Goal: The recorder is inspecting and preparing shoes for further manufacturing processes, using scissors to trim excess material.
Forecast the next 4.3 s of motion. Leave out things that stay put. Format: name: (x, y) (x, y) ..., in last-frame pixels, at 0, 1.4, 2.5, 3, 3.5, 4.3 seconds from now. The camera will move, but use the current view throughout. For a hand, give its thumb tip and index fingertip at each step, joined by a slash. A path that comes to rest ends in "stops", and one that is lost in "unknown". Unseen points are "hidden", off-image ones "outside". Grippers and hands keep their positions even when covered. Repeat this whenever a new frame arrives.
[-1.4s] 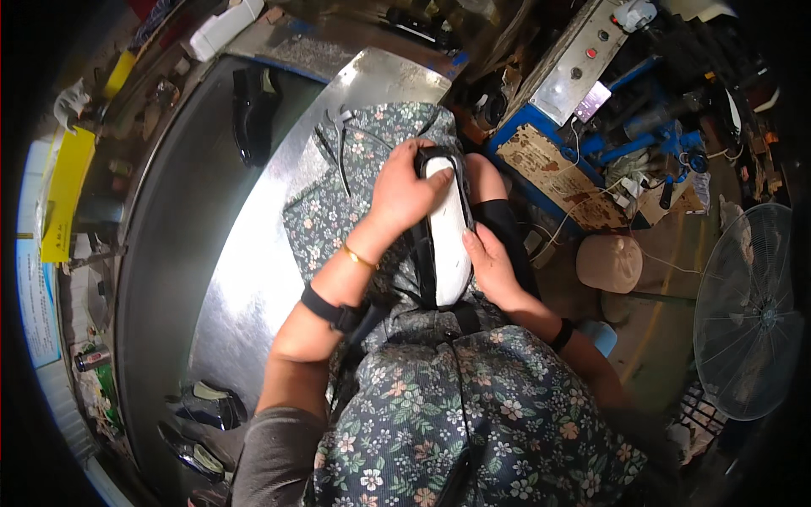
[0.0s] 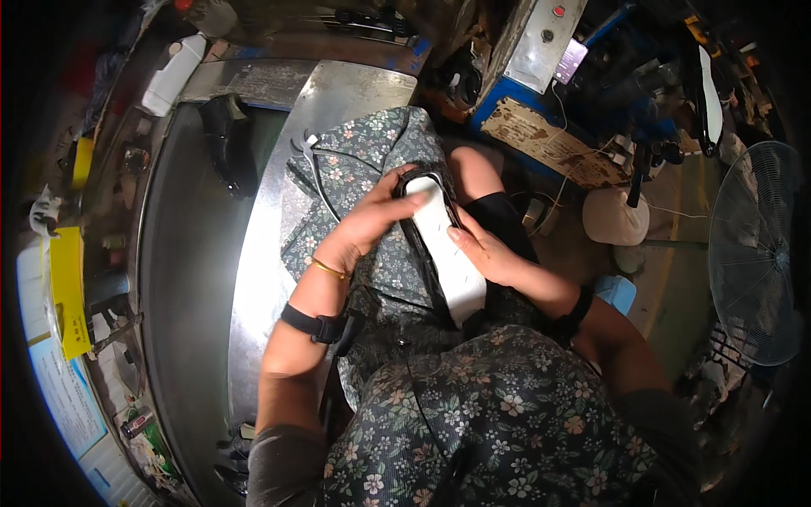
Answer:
black leather shoe with white insole: (442, 247) (380, 207) (422, 321) (441, 302) (453, 284) (445, 291)
metal lasting pliers: (319, 167) (319, 167) (307, 158) (484, 271) (457, 295) (455, 319)
left hand: (425, 187)/(424, 172) (394, 268)/(356, 234) (401, 314)/(392, 314) (423, 308)/(398, 306) (441, 322)/(409, 295) (427, 287)/(423, 282)
right hand: (449, 225)/(447, 201) (407, 180)/(396, 159) (329, 193)/(333, 166) (502, 297)/(498, 303) (496, 314)/(511, 312) (494, 334)/(495, 329)

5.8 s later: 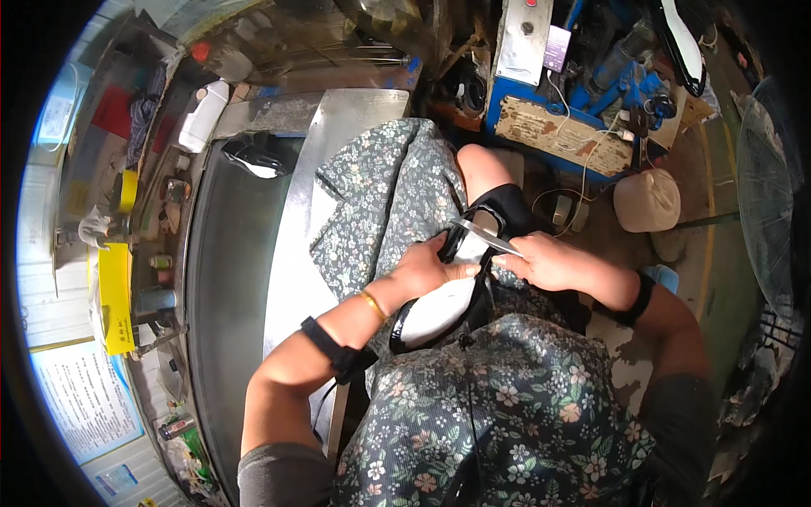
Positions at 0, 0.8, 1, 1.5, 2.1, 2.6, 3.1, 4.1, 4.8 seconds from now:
black leather shoe with white insole: (446, 289) (501, 252) (480, 227) (483, 259) (478, 255) (476, 255) (475, 254) (481, 255) (474, 261)
metal lasting pliers: (490, 240) (590, 157) (585, 210) (529, 234) (516, 211) (507, 217) (500, 220) (529, 235) (508, 205)
left hand: (471, 270)/(439, 242) (493, 313)/(487, 260) (482, 254)/(470, 194) (490, 254)/(474, 215) (488, 245)/(473, 216) (487, 240)/(471, 221) (488, 239)/(476, 228) (502, 219)/(504, 224) (495, 264)/(495, 228)
right hand: (492, 261)/(508, 270) (584, 175)/(578, 192) (582, 229)/(575, 239) (548, 259)/(558, 264) (532, 234)/(550, 247) (512, 218)/(531, 242) (503, 223)/(518, 245) (544, 251)/(548, 235) (516, 245)/(537, 246)

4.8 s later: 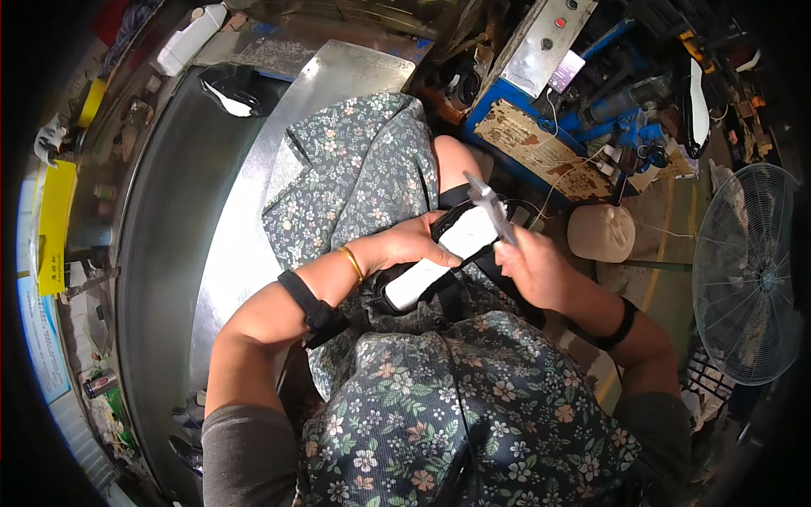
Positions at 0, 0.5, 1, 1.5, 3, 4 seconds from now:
black leather shoe with white insole: (438, 257) (348, 215) (256, 186) (295, 177) (291, 175) (692, 75)
metal lasting pliers: (493, 210) (477, 146) (340, 118) hidden (331, 117) (331, 117)
black leather shoe with white insole: (697, 108) (697, 108) (697, 108) (695, 90) (407, 62) (390, 19)
left hand: (462, 266)/(465, 228) (397, 226)/(398, 202) (324, 239)/(289, 195) (363, 260)/(359, 230) (323, 258)/(266, 217) (339, 256)/(363, 233)
right hand: (492, 253)/(510, 258) (484, 194)/(488, 208) (370, 153)/(362, 132) (683, 113)/(700, 99) (435, 52)/(441, 49) (647, 156)/(661, 125)

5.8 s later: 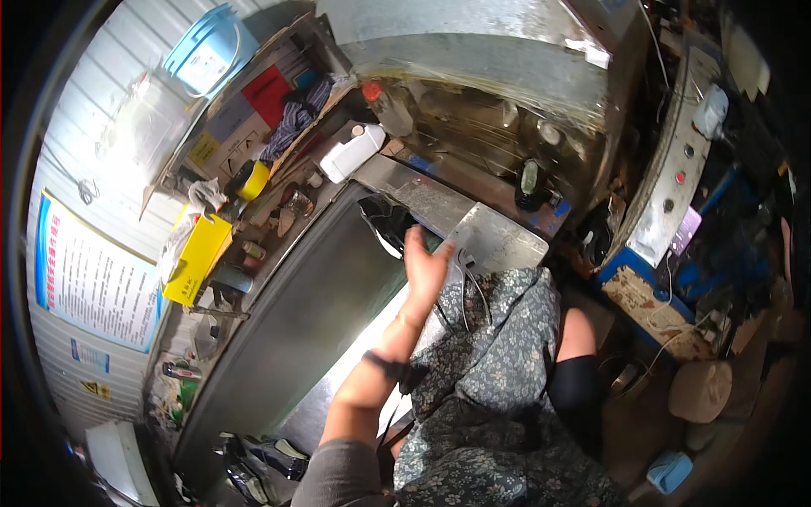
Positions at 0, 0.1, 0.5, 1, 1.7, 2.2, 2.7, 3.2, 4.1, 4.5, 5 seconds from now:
black leather shoe with white insole: hidden hidden hidden (789, 298) (789, 298) (789, 298) (789, 298) (789, 298) (789, 298) (787, 269) (479, 360)
black leather shoe with white insole: (390, 224) (388, 219) (387, 244) (520, 420) (522, 394) (512, 392) (517, 388) (493, 385) (405, 341) (398, 362) (398, 362)
left hand: (453, 248)/(421, 226) (422, 235)/(386, 226) (371, 274)/(373, 265) (523, 358)/(548, 353) (537, 354)/(528, 325) (522, 348)/(519, 326) (513, 330)/(525, 322) (485, 350)/(469, 355) (426, 382)/(390, 349) (460, 403)/(461, 386) (439, 301)/(473, 292)

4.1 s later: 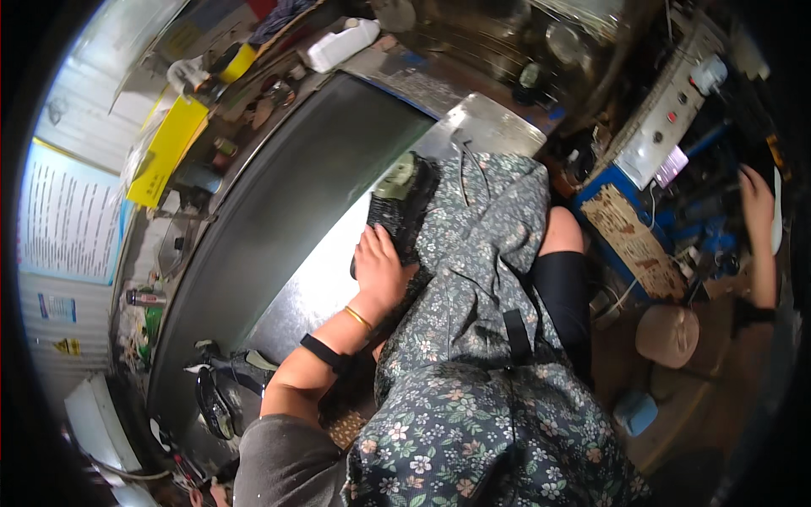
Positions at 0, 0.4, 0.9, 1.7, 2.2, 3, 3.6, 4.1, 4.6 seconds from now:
black leather shoe with white insole: (776, 209) (776, 196) (490, 219) (487, 88) (501, 71) stops
black leather shoe with white insole: (398, 213) (399, 219) (399, 219) (410, 193) (596, 155) (775, 208) (783, 202) hidden hidden
black leather shoe with white insole: (243, 371) (243, 371) (243, 371) (243, 371) (243, 371) (243, 371) (243, 371) (243, 371) (267, 371)
left hand: (415, 266)/(377, 228) (458, 283)/(457, 265) (450, 153)/(481, 153) (416, 217)/(385, 194) (505, 226)/(489, 179) (465, 269)/(468, 255) (483, 284)/(484, 273) (319, 310)/(303, 303) (241, 345)/(241, 353)
right hand: (742, 182)/(745, 169) (756, 222)/(779, 215) (541, 261)/(569, 196) (476, 103)/(487, 90) (595, 216)/(602, 173) (751, 206)/(765, 188) (755, 198)/(769, 181) unknown

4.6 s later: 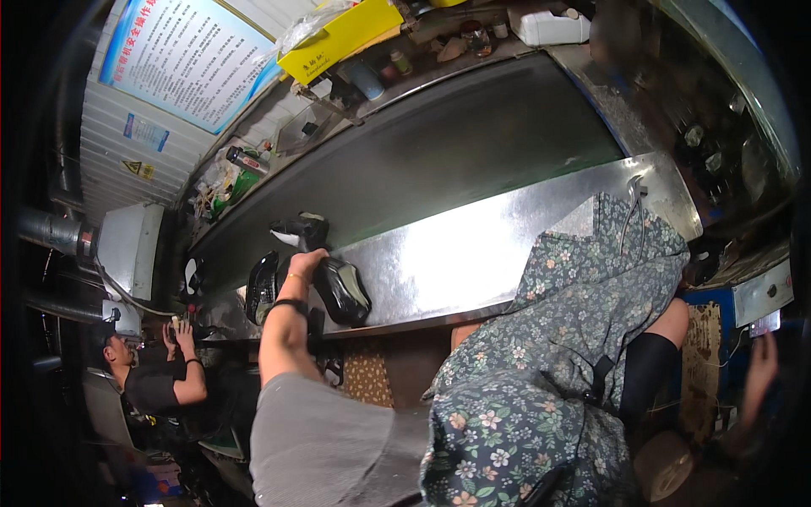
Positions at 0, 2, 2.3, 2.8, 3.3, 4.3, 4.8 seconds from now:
black leather shoe with white insole: (340, 289) (644, 333) (627, 342) (630, 344) (619, 314) (616, 323) (613, 225)
left hand: (328, 252)/(322, 257) (650, 295)/(660, 256) (641, 306)/(646, 280) (640, 307)/(649, 281) (631, 274)/(612, 267) (634, 288)/(621, 264) (580, 277)/(563, 208)
right hand: (746, 335)/(750, 324) (647, 336)/(652, 320) (646, 324)/(618, 327) (632, 333)/(640, 323) (631, 298)/(648, 292) (663, 242)/(649, 248) (785, 326)/(786, 318)

